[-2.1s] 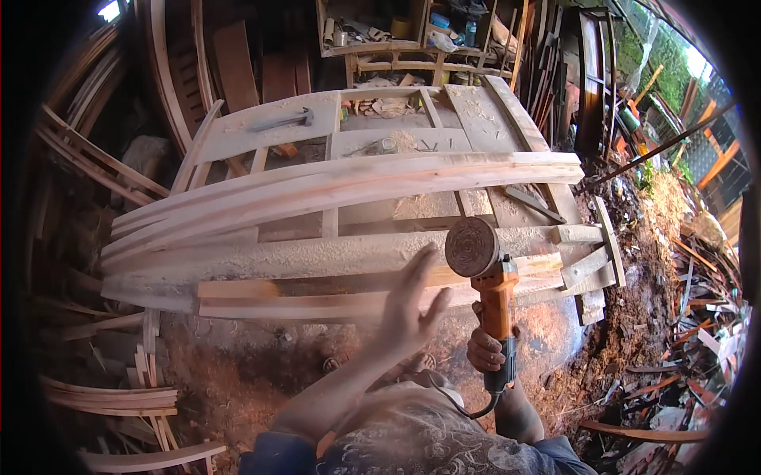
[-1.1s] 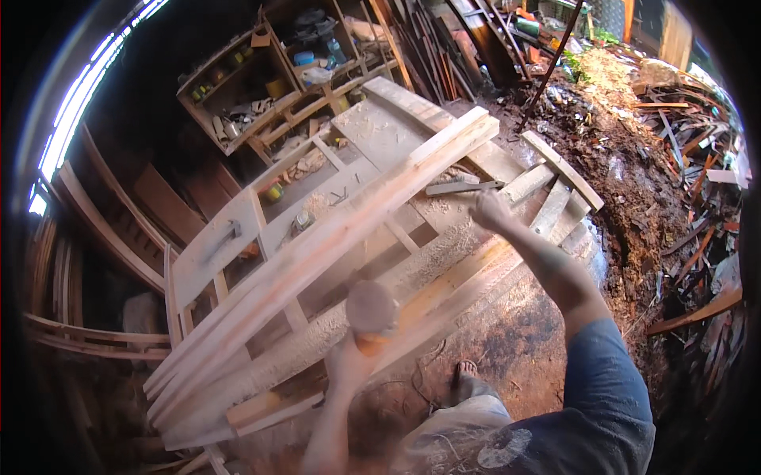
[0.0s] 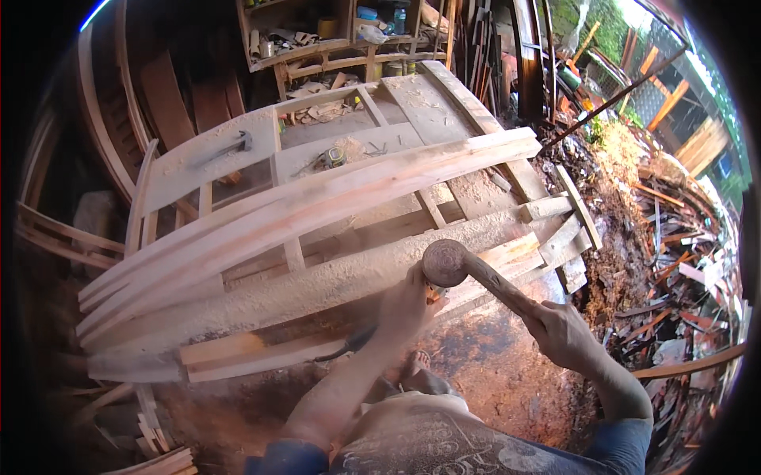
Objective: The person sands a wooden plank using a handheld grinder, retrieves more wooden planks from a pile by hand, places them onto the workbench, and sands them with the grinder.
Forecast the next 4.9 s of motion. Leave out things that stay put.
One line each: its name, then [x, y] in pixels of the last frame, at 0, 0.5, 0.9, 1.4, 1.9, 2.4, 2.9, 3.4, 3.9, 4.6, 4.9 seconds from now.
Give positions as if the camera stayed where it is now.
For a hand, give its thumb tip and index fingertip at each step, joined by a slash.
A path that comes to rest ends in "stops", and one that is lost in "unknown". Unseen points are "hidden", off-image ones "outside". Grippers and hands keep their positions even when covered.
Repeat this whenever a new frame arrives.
flat dark stick: [505, 291] [430, 230] [429, 247] [416, 247] [425, 239] [430, 237] [499, 287] [468, 253] [521, 299] [467, 260] [509, 269]
right hand: [527, 318]/[515, 291] [446, 250]/[430, 219] [448, 267]/[432, 242] [433, 271]/[416, 243] [449, 260]/[435, 235] [447, 263]/[435, 246] [509, 313]/[497, 278] [485, 276]/[467, 247] [536, 322]/[525, 301] [487, 279]/[471, 252] [528, 295]/[518, 267]

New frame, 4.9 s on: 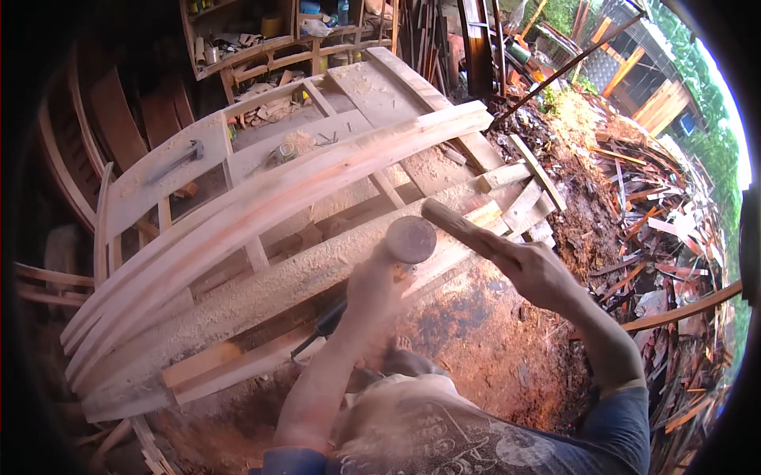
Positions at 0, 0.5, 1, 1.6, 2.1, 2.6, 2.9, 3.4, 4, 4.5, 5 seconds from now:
orange angle grinder with sanding disc: [398, 267] [396, 269] [401, 272] [396, 271] [398, 267] [398, 269] [395, 268] [392, 258] [387, 266] [463, 254] [459, 282]
flat dark stick: [472, 236] [431, 241] [474, 264] [417, 235] [445, 226] [489, 254] [445, 242] [468, 168] hidden hidden hidden
left hand: [413, 280]/[396, 250] [410, 277]/[395, 250] [411, 282]/[395, 252] [410, 275]/[395, 249] [409, 279]/[395, 257] [409, 276]/[393, 252] [407, 276]/[391, 253] [411, 272]/[393, 252] [401, 275]/[374, 257] [486, 224]/[471, 226] [450, 374]/[444, 325]
right hand: [496, 259]/[481, 233] [452, 260]/[434, 238] [503, 278]/[476, 248] [439, 256]/[422, 234] [471, 238]/[440, 216] [514, 263]/[484, 234] [470, 252]/[446, 237] [481, 175]/[474, 169] [452, 177]/[444, 160] [464, 279]/[438, 265] [454, 310]/[435, 301]

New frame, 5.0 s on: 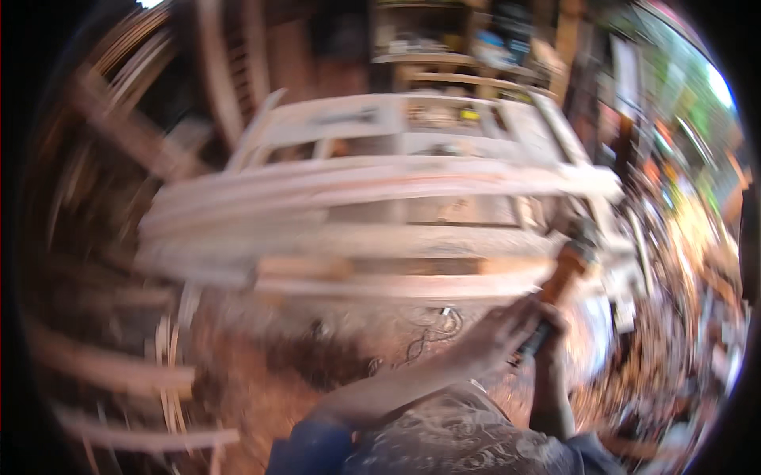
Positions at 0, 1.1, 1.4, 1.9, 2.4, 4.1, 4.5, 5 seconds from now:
orange angle grinder with sanding disc: [561, 285] [614, 312] [613, 300] [513, 292] [601, 290] [526, 279] [600, 286] [595, 290]
left hand: [517, 367]/[540, 307] [592, 376]/[603, 333] [578, 338]/[581, 316] [534, 283]/[531, 278] [620, 300]/[613, 299] [554, 272]/[548, 275] [621, 291]/[614, 291] [615, 300]/[611, 299]
right hand: [547, 308]/[535, 299] [605, 325]/[606, 318] [606, 310]/[609, 303] [512, 312]/[509, 305] [596, 310]/[595, 310] [531, 309]/[528, 306] [595, 307]/[595, 307] [589, 311]/[590, 311]

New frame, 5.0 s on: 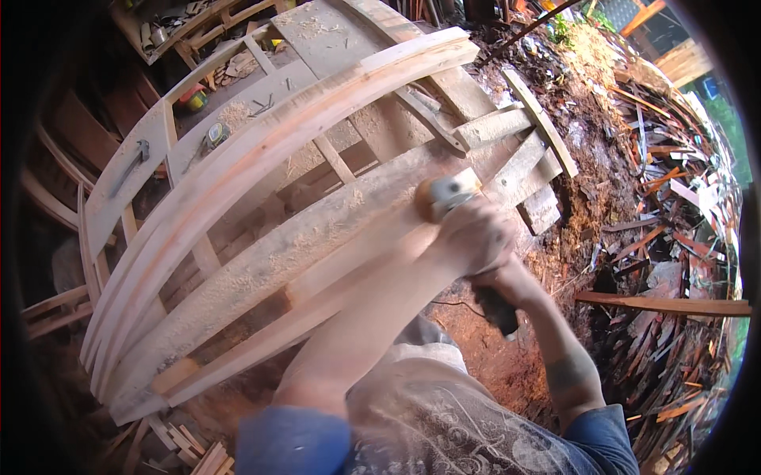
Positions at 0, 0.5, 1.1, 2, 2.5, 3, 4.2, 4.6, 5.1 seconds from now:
orange angle grinder with sanding disc: [468, 237] [353, 309] [511, 220] [415, 263] [421, 253] [448, 242] [468, 227] [494, 218] [347, 301]
left hand: [508, 242]/[500, 241] [389, 300]/[378, 305] [539, 222]/[533, 220] [455, 254]/[446, 256] [461, 249]/[454, 250] [488, 238]/[480, 236] [507, 218]/[497, 220] [528, 217]/[521, 218] [367, 271]/[359, 284]
right hand: [467, 276]/[470, 270] [378, 334]/[377, 326] [507, 252]/[507, 247] [423, 303]/[426, 296] [422, 292]/[426, 285] [453, 284]/[455, 275] [470, 264]/[473, 259] [495, 252]/[496, 249] [366, 322]/[368, 318]

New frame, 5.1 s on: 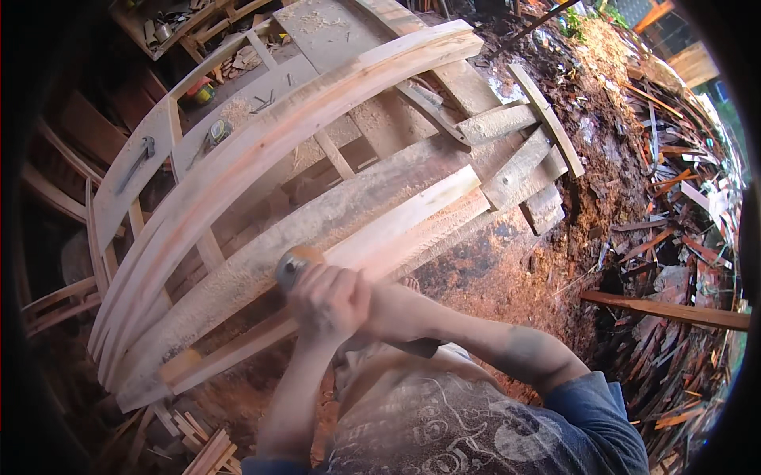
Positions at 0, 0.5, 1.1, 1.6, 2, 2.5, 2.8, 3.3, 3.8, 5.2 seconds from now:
orange angle grinder with sanding disc: [339, 299] [503, 216] [377, 289] [502, 214] [399, 278] [224, 397] [187, 414] [207, 410] [212, 411] [187, 422]
left hand: [358, 271]/[349, 284] [539, 220]/[527, 218] [414, 269]/[403, 280] [537, 220]/[527, 224] [440, 283]/[433, 280] [231, 413]/[226, 411] [183, 409]/[185, 413] [217, 424]/[213, 422] [226, 427]/[220, 425] [189, 419]/[190, 422]
right hand: [357, 320]/[360, 316] [498, 248]/[499, 245] [402, 320]/[404, 310] [507, 256]/[505, 256] [410, 315]/[414, 310] [255, 425]/[250, 408] [206, 428]/[208, 421] [224, 440]/[225, 422] [225, 441]/[226, 425] [203, 435]/[212, 430]

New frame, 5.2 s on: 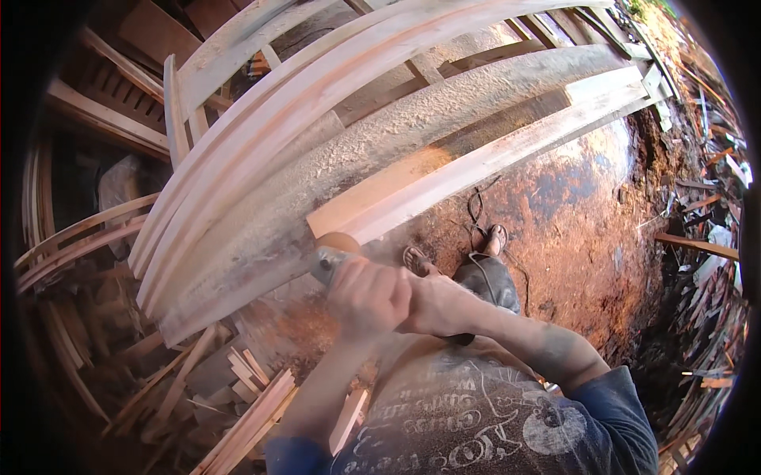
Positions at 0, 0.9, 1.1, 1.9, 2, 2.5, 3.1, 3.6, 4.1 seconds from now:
orange angle grinder with sanding disc: [371, 291] [370, 292] [453, 260] [378, 283] [403, 268] [391, 280] [452, 256] [458, 247] [491, 226]
left hand: [400, 268]/[393, 280] [397, 272]/[389, 281] [501, 268]/[491, 264] [407, 263]/[399, 274] [443, 256]/[430, 267] [433, 268]/[420, 274] [503, 260]/[491, 262] [510, 250]/[496, 252] [541, 234]/[530, 236]
right hand: [395, 315]/[409, 303] [394, 317]/[406, 304] [468, 306]/[469, 287] [400, 320]/[410, 300] [422, 314]/[431, 293] [417, 317]/[424, 296] [472, 303]/[474, 290] [478, 295]/[479, 280] [499, 275]/[503, 262]

